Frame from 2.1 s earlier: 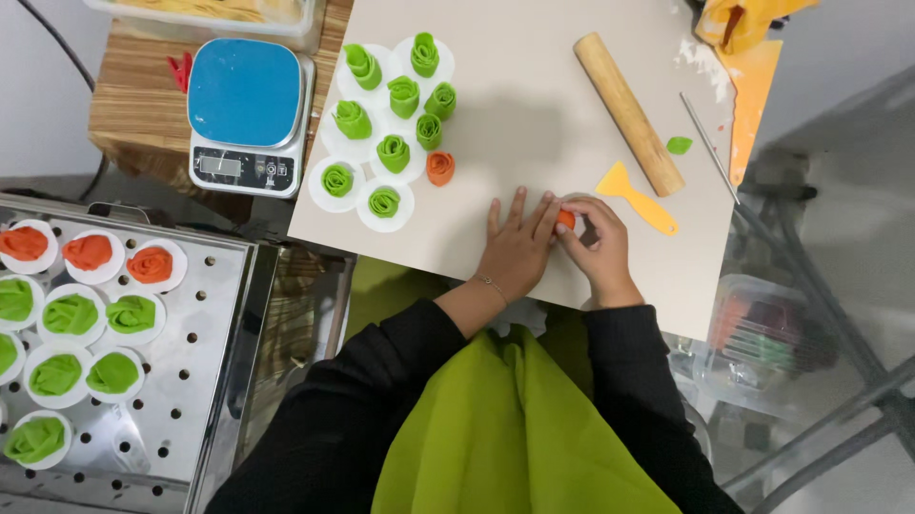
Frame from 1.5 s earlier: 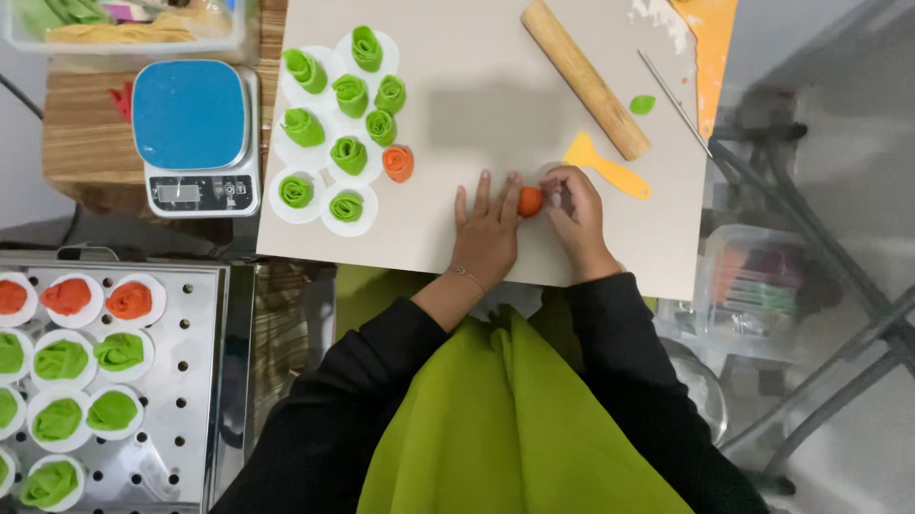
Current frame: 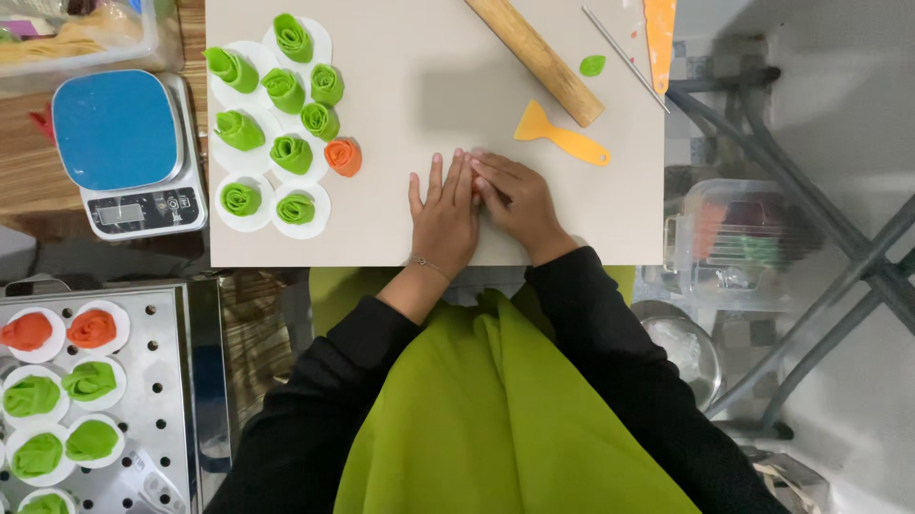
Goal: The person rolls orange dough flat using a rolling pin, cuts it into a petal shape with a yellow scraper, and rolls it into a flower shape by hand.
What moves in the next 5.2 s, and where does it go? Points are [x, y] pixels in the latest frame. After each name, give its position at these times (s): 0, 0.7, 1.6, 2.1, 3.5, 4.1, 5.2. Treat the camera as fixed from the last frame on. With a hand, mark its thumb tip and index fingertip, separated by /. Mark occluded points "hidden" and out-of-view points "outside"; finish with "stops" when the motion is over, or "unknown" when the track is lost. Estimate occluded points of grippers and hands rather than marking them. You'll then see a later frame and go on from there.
wooden rolling pin: [538, 51] [538, 51] [538, 51] [528, 51] [537, 139] stops
yellow plastic scraper: [560, 136] [556, 141] [623, 138] stops
left hand: [475, 196]/[469, 160] [482, 205]/[498, 173] [489, 201]/[488, 165] [483, 198]/[470, 162] [503, 175]/[500, 150] [496, 177]/[490, 158] [491, 192]/[478, 164]
right hand: [476, 176]/[470, 163] [557, 158]/[568, 146] [616, 152]/[630, 143] [552, 105]/[570, 79] [569, 192]/[584, 169] [573, 192]/[580, 163] [571, 193]/[579, 161]

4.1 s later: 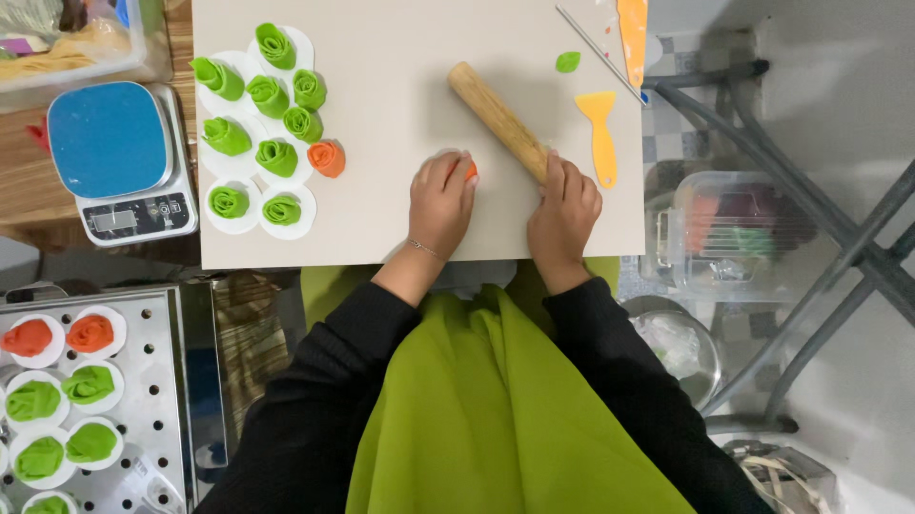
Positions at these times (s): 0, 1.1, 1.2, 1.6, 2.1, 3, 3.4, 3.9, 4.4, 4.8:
left hand: [474, 174]/[467, 155] [471, 188]/[455, 161] [476, 189]/[456, 155] [474, 178]/[463, 152] [474, 179]/[482, 163] [453, 194]/[452, 167] [453, 182]/[458, 158] [455, 178]/[457, 160] [453, 186]/[455, 164] [445, 178]/[455, 167]
right hand: [549, 185]/[553, 156] [549, 186]/[553, 155] [550, 185]/[553, 154] [550, 186]/[554, 152] [549, 186]/[553, 153] [533, 179]/[548, 151] [465, 182]/[458, 157] [455, 189]/[456, 160] [458, 188]/[454, 164] [460, 188]/[454, 174]

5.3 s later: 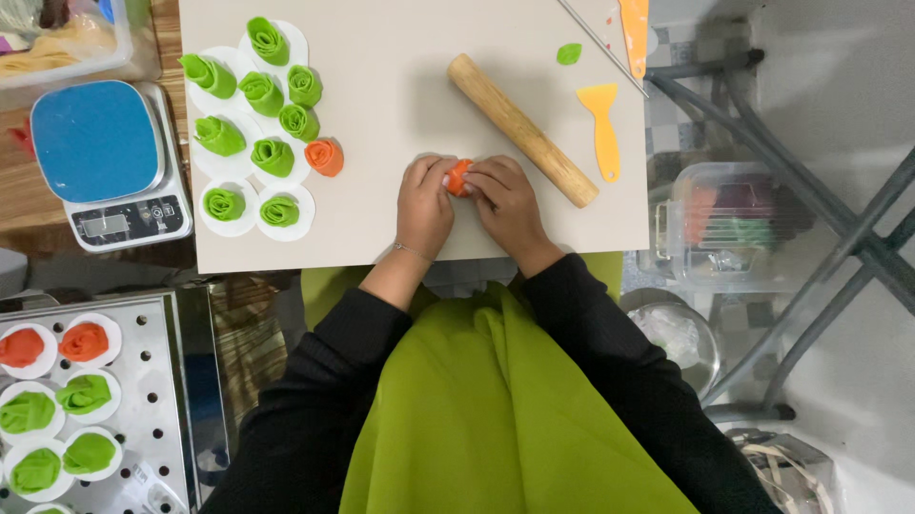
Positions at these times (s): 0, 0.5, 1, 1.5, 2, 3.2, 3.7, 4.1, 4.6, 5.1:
orange dough piece: [457, 177] [460, 177] [461, 178] [463, 178] [464, 176] [457, 149] stops
left hand: [442, 174]/[456, 164] [442, 171]/[453, 167] [445, 170]/[451, 168] [445, 170]/[449, 170] [457, 171]/[456, 162] [465, 159]/[461, 131] [464, 177]/[466, 152] [477, 172]/[459, 134] [469, 169]/[476, 155] [462, 163]/[468, 145]
right hand: [464, 183]/[464, 177] [469, 178]/[469, 165] [471, 179]/[469, 167] [473, 178]/[473, 165] [476, 180]/[484, 164] [531, 162]/[549, 136] stops

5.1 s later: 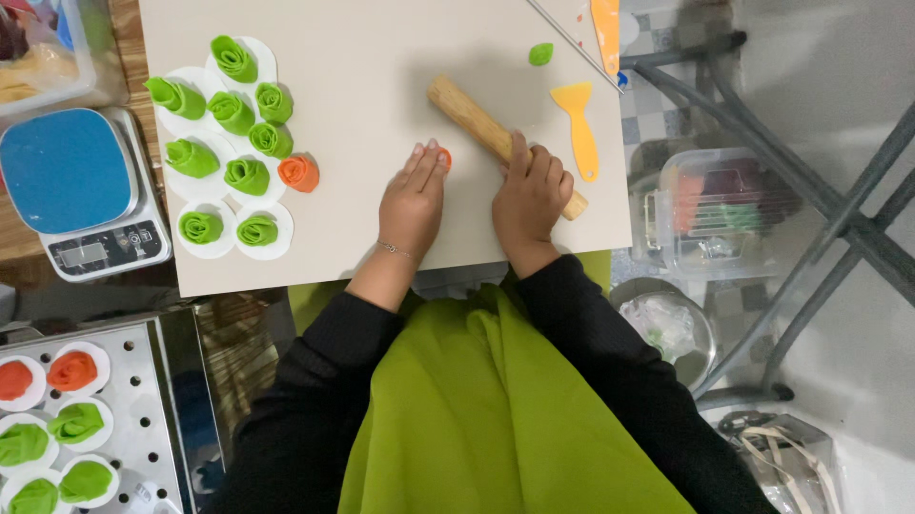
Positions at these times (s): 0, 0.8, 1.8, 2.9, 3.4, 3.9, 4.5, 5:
orange dough piece: [440, 160] [429, 164] [434, 163] [449, 178] [444, 168] [447, 168] [450, 172] [455, 180]
left hand: [439, 172]/[444, 154] [436, 166]/[431, 155] [433, 165]/[434, 152] [460, 188]/[447, 157] [444, 178]/[437, 152] [446, 184]/[447, 166] [445, 185]/[447, 167] [444, 186]/[448, 177]

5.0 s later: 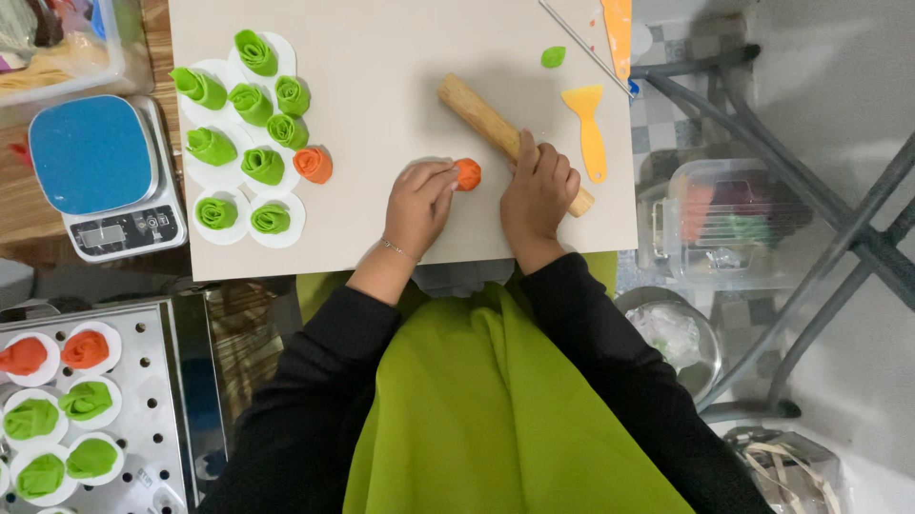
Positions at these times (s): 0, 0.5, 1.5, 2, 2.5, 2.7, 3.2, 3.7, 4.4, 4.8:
wooden rolling pin: [515, 144] [513, 142] [460, 156] [456, 132] [459, 159] [461, 175] [461, 204] [461, 165] [459, 118] [459, 139]
left hand: [454, 180]/[458, 172] [408, 193]/[410, 182] [444, 132]/[423, 105] [430, 92]/[408, 59] [444, 139]/[419, 107] [448, 181]/[426, 134] [446, 245]/[431, 191] [447, 156]/[419, 119] [430, 58]/[403, 30] [435, 105]/[409, 71]
right hand: [516, 162]/[529, 137] [528, 164]/[530, 137] [472, 128]/[477, 99] [461, 87]/[463, 50] [469, 134]/[485, 96] [477, 178]/[487, 127] [473, 249]/[491, 187] [478, 150]/[491, 108] [461, 47]/[481, 9] [455, 97]/[487, 57]

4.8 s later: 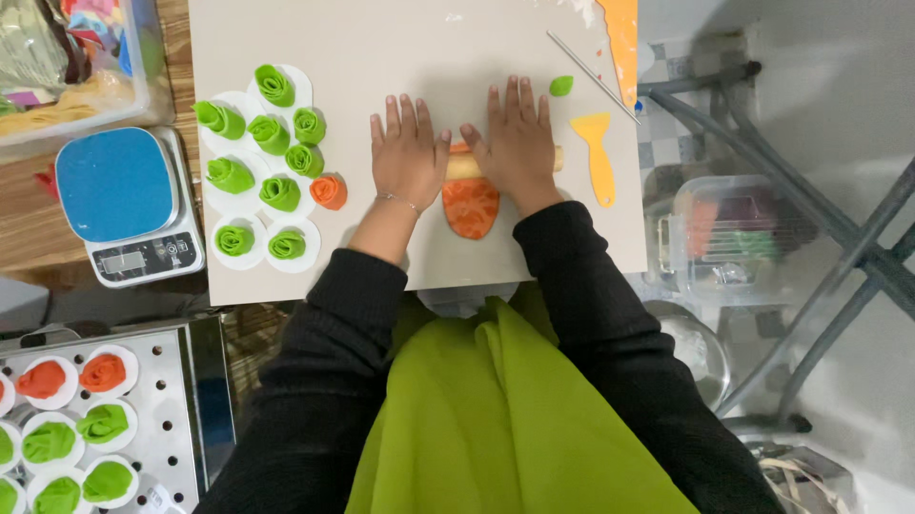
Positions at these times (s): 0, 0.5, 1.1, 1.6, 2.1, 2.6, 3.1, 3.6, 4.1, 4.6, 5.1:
wooden rolling pin: [469, 166] [470, 212] [471, 218] [466, 157] [463, 137] [467, 178] [467, 226] [468, 241] [467, 186] [464, 141] [462, 132]
left hand: [445, 134]/[420, 101] [455, 228]/[436, 187] [463, 246]/[437, 199] [443, 128]/[414, 92] [433, 83]/[411, 53] [451, 162]/[424, 131] [453, 267]/[429, 213] [442, 277]/[431, 243] [456, 177]/[420, 143] [437, 94]/[415, 61] [425, 79]/[425, 78]
right hand: [465, 126]/[496, 86] [468, 238]/[501, 178] [475, 252]/[504, 196] [475, 109]/[502, 68] [459, 69]/[480, 36] [472, 162]/[499, 123] [472, 291]/[499, 218] [475, 294]/[499, 246] [486, 159]/[498, 127] [475, 75]/[488, 38] [472, 65]/[482, 37]

